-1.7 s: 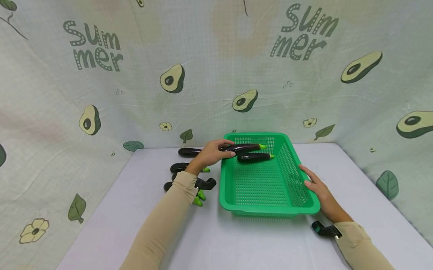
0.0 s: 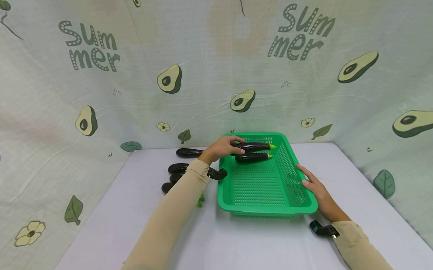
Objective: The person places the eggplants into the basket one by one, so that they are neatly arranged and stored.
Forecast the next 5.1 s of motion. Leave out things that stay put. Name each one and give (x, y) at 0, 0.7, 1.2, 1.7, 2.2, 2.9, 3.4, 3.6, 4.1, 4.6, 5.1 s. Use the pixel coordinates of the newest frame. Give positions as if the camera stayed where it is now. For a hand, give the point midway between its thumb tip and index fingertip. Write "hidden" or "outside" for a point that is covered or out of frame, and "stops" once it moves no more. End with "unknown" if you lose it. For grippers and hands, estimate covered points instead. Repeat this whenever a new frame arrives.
dark purple eggplant with green stem: (252, 147) (259, 149) (260, 151) (260, 155) (258, 159) stops
left hand: (247, 148) (254, 149) (255, 152) (256, 156) (255, 160) (255, 160) (254, 159) stops

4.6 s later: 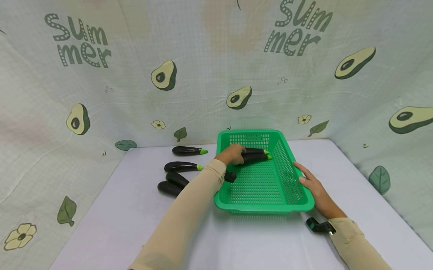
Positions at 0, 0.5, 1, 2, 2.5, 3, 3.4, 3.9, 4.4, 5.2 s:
left hand: (247, 157) (247, 157) (249, 146) (220, 153) (202, 161) (189, 163) (176, 164) (164, 172) (160, 180) (161, 185)

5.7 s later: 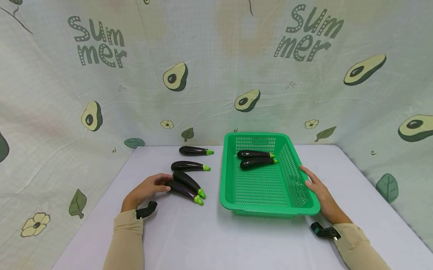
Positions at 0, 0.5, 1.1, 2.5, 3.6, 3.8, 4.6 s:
dark purple eggplant with green stem: (183, 190) (183, 190) (182, 187) (179, 175) (181, 170) (184, 168) (196, 165)
left hand: (170, 185) (171, 186) (169, 187) (166, 178) (172, 174) (175, 172) (188, 169)

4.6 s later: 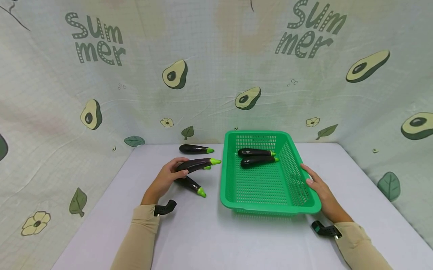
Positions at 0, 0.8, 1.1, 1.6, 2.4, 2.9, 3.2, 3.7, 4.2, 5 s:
dark purple eggplant with green stem: (196, 164) (206, 164) (216, 162) (228, 155) (244, 149) (251, 148) (258, 147) (265, 148) (268, 151) (264, 155)
left hand: (188, 167) (199, 166) (207, 164) (219, 157) (236, 151) (244, 149) (251, 149) (259, 149) (262, 151) (258, 155)

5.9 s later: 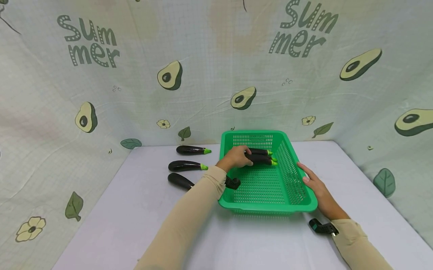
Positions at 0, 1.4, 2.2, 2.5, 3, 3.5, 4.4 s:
dark purple eggplant with green stem: (258, 160) (257, 164) (258, 166) stops
left hand: (254, 160) (253, 166) (251, 165) (250, 165) (250, 166) (250, 167) (245, 153)

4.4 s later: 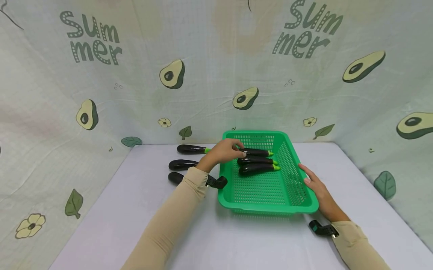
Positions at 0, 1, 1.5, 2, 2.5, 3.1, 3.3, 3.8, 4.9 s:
left hand: (247, 153) (198, 161) (188, 163) (177, 165) (172, 166) (175, 173) (176, 175) (179, 178) (184, 184)

